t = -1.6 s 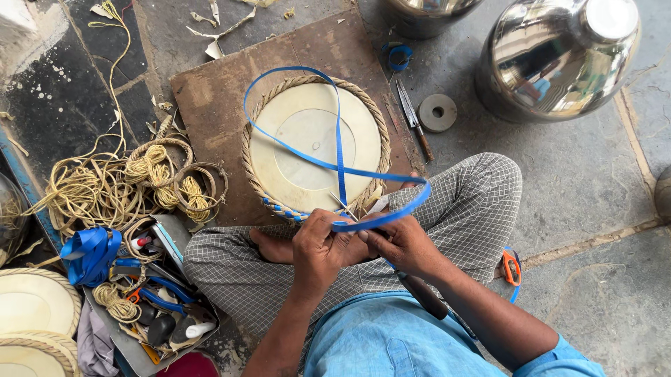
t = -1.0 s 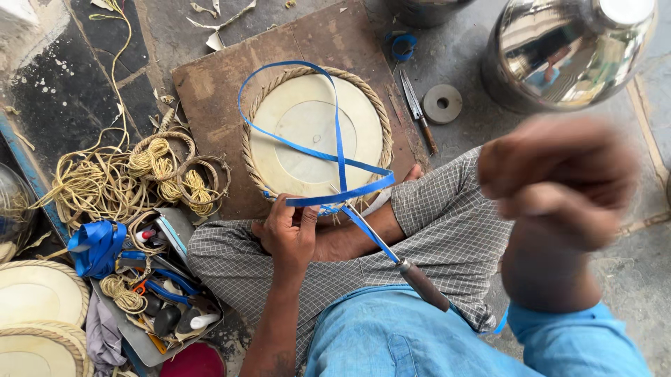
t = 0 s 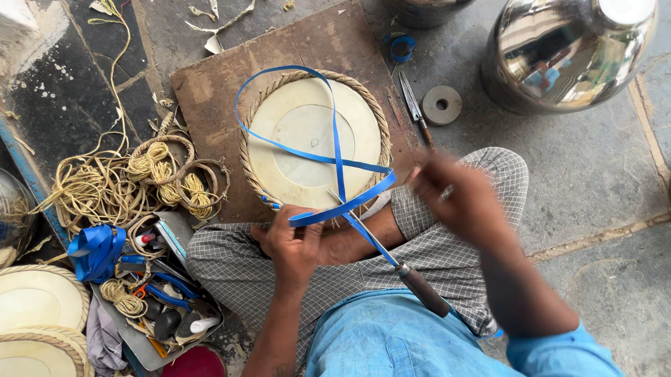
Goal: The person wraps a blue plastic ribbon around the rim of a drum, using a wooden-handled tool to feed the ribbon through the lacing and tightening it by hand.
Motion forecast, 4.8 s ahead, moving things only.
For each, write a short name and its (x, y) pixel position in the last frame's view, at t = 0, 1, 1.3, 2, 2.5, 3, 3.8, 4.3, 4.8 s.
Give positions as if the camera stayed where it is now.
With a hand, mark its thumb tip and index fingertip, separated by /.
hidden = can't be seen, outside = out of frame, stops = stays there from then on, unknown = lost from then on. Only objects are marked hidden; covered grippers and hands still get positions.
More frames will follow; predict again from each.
left hand: (323, 214)/(317, 215) (326, 214)/(320, 213) (325, 212)/(318, 210) (324, 206)/(316, 206) (328, 211)/(320, 210) (326, 212)/(318, 210) (325, 207)/(316, 206) (324, 209)/(321, 208) (360, 231)/(353, 231)
right hand: (411, 181)/(409, 169) (408, 216)/(400, 209) (395, 208)/(388, 189) (447, 144)/(471, 103) (377, 268)/(383, 258) (373, 267)/(376, 254) (452, 126)/(455, 57) (410, 246)/(402, 232) (365, 246)/(364, 239)

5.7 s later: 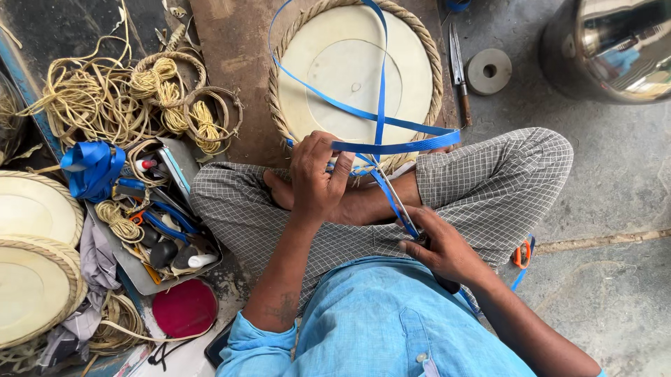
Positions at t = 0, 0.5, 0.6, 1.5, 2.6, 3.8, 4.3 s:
long blue plastic ribbon: (381, 120) (378, 117) (379, 118) (380, 118) (376, 126) stops
wooden-handled awl: (423, 241) (420, 235) (421, 235) (428, 241) (397, 243) (386, 245) (386, 245)
left hand: (352, 147)/(345, 146) (357, 146)/(350, 144) (361, 148)/(352, 143) (373, 156)/(362, 147) (368, 162)/(359, 159) (370, 166)/(360, 160) (371, 158)/(362, 156)
right hand: (398, 246)/(398, 206) (400, 241)/(399, 209) (400, 241)/(398, 211) (408, 245)/(400, 217) (357, 263)/(344, 258) (452, 259)/(464, 264) (405, 181)/(402, 181)

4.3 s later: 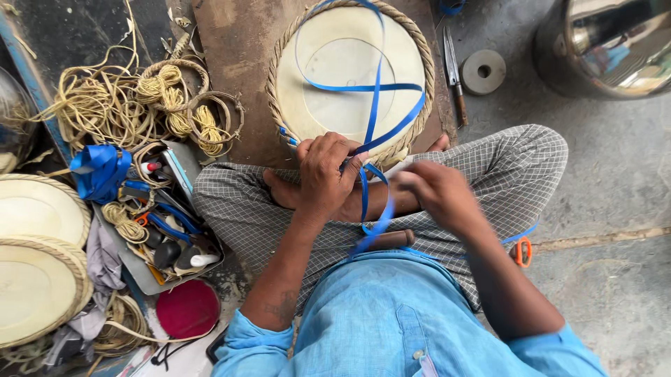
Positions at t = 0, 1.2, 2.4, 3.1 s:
steel drum with cream head and braided rim: (350, 87) (353, 91) (362, 94) (362, 94)
long blue plastic ribbon: (373, 126) (391, 149) (359, 180) (365, 165)
left hand: (367, 153)/(358, 151) (357, 150)/(350, 151) (320, 130)/(318, 130) (329, 136)/(316, 113)
right hand: (401, 176)/(398, 175) (407, 188)/(406, 197) (375, 186)/(375, 180) (365, 191)/(375, 188)

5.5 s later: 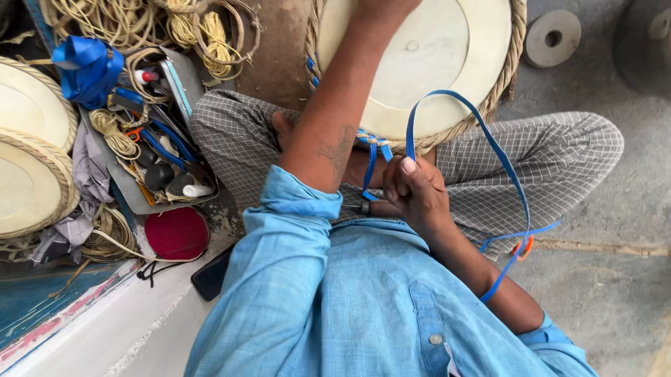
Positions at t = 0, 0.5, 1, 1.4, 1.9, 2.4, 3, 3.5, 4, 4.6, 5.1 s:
steel drum with cream head and braided rim: hidden hidden (411, 59) (416, 68) (426, 73) (424, 65) (409, 59) (399, 61) (411, 65) (394, 71) (400, 64)
long blue plastic ribbon: (461, 99) (476, 221) (506, 214) (542, 226) (556, 194) (554, 185) (546, 190) (496, 108) (504, 116) (437, 145) (430, 137)
wooden-handled awl: (380, 209) (380, 209) (380, 209) (380, 209) (380, 209) (380, 209) (380, 209) (380, 209) (393, 226) (481, 238) (485, 234)
right hand: (410, 166)/(406, 191) (386, 188)/(391, 177) (389, 196)/(383, 205) (394, 226)/(386, 210) (379, 221)/(375, 215) (385, 216)/(379, 209) (388, 210)/(384, 200) (410, 206)/(408, 193) (404, 241)/(398, 214) (482, 249)/(486, 227) (490, 246)/(489, 222)

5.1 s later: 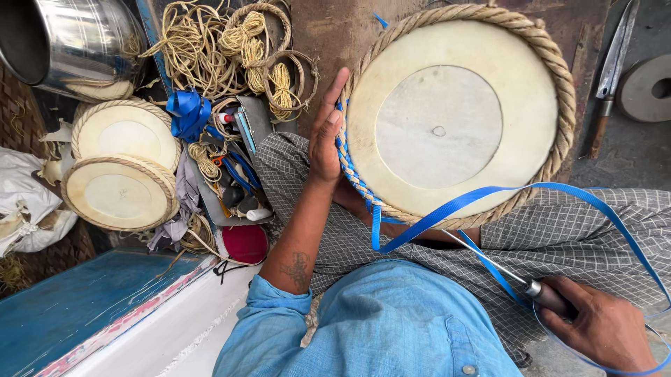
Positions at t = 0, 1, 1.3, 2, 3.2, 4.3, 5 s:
steel drum with cream head and braided rim: (454, 119) (426, 133) (426, 133) (433, 114) (411, 126) (413, 133) (401, 185)
long blue plastic ribbon: (482, 193) (539, 101) (568, 78) (579, 129) (455, 45) (473, 49) (428, 285)
wooden-handled awl: (545, 295) outside hidden hidden (498, 234) (458, 235) (396, 351)
left hand: (334, 117)/(340, 75) outside outside (429, 177)/(428, 164) (426, 63)/(419, 62) (439, 80)/(425, 81) (439, 193)/(428, 181)
right hand: (543, 315)/(550, 286) outside/(645, 371) outside/(665, 375) outside (492, 236)/(515, 209) (460, 236)/(465, 202) (473, 323)/(497, 298)

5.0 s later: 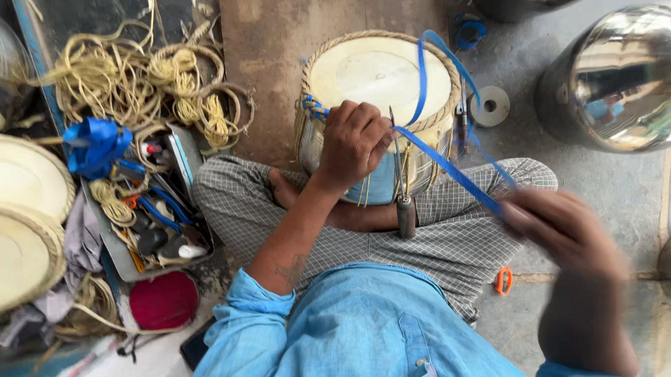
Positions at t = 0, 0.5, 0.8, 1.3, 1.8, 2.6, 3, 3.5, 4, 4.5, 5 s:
steel drum with cream head and braided rim: (377, 115) (392, 117) (392, 117) (392, 117) (392, 117) (392, 117) (392, 117) (392, 117) (402, 111) (405, 113) (392, 105)
long blue plastic ribbon: (430, 152) (416, 92) (403, 89) (422, 91) (423, 119) (417, 105) (374, 104) (377, 99) (375, 89) (377, 104) (366, 83)
wooden-handled awl: (406, 213) (406, 213) (406, 213) (406, 213) (406, 213) (406, 213) (406, 213) (406, 213) (422, 206) (429, 211) hidden
left hand: (401, 128)/(390, 123) (389, 106)/(378, 95) (403, 108)/(406, 99) (415, 120)/(417, 103) (365, 68)/(380, 77) (372, 102)/(400, 87) (408, 121)/(404, 114) (405, 111)/(395, 107) (403, 105)/(390, 108) (417, 130)/(398, 124) (393, 104)/(382, 99)
right hand: (465, 180)/(473, 158) (442, 131)/(436, 128) (420, 117)/(420, 118) (483, 135)/(486, 135) (608, 259)/(603, 251) (491, 179)/(485, 177) (406, 136)/(405, 134) (444, 163)/(441, 147) (395, 205)/(416, 184) (405, 220)/(411, 209) (394, 254)/(385, 236)

